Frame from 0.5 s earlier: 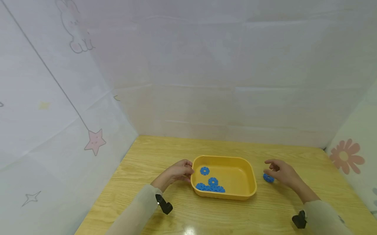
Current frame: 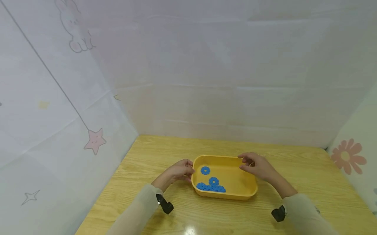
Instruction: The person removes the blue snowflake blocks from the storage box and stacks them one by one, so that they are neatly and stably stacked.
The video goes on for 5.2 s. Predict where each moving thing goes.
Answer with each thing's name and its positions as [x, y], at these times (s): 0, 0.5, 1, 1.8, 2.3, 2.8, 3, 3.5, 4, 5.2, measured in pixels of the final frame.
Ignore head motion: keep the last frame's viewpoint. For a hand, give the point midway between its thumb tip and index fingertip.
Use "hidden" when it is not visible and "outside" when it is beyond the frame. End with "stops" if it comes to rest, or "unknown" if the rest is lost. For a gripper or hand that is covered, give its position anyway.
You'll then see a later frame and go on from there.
right hand: [234, 162] [221, 172] [217, 182] [217, 189] [216, 190] [217, 188] [217, 187] [214, 187] stops

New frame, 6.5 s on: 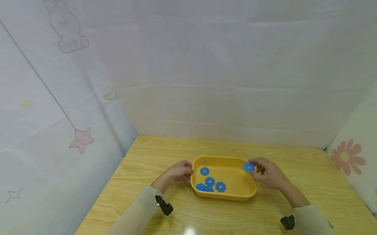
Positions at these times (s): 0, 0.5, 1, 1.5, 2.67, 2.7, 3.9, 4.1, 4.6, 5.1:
blue snowflake block: [249, 167] [263, 170] [270, 173] [271, 175] [270, 177] stops
right hand: [244, 168] [258, 170] [265, 173] [266, 176] [266, 179] [266, 178] [230, 167] [224, 169] [216, 177] [214, 185]

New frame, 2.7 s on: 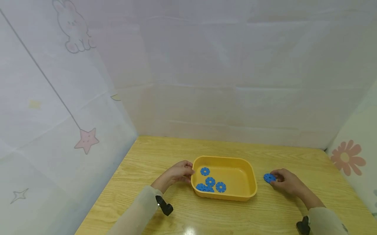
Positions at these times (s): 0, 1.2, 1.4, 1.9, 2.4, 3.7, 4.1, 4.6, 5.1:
blue snowflake block: [221, 187] [221, 187] [221, 187] [221, 187] [220, 187] [221, 184] [221, 183] [220, 181] [230, 172]
right hand: [266, 179] [230, 168] [224, 170] [216, 177] [214, 185] [215, 185] [215, 184] [215, 182] [225, 173]

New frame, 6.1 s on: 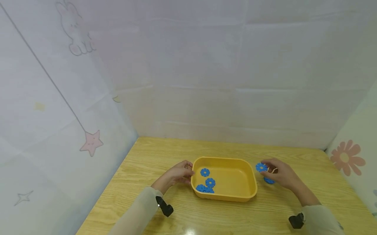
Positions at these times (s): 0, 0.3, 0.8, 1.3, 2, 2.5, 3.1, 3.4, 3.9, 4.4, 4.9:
blue snowflake block: [262, 168] [268, 170] [272, 176] [270, 178] stops
right hand: [256, 167] [262, 170] [266, 177] [265, 179] [265, 179] [256, 166] [229, 164] [218, 168] [206, 175] [199, 181] [196, 186]

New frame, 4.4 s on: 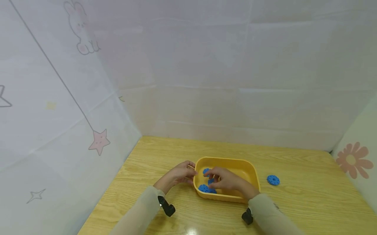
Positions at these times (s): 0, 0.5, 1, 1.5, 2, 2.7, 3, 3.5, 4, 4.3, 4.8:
blue snowflake block: [203, 188] [203, 188] [203, 188] [204, 188] [204, 187] [204, 186] [204, 186] [206, 186] [208, 186] [209, 185] [212, 184]
right hand: [202, 181] [198, 186] [198, 188] [198, 189] [197, 189] [197, 187] [197, 185] [198, 187] [199, 188] [200, 187] [204, 187]

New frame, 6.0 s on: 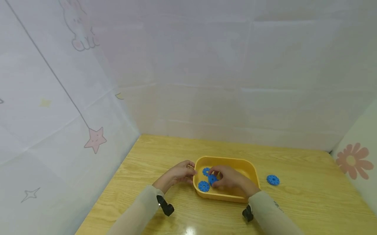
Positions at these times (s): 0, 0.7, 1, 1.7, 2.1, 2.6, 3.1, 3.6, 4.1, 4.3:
blue snowflake block: [213, 179] [222, 171] [230, 170] [253, 170] [265, 172] [273, 175] stops
right hand: [206, 180] [215, 173] [223, 171] [247, 170] [258, 173] [266, 175] stops

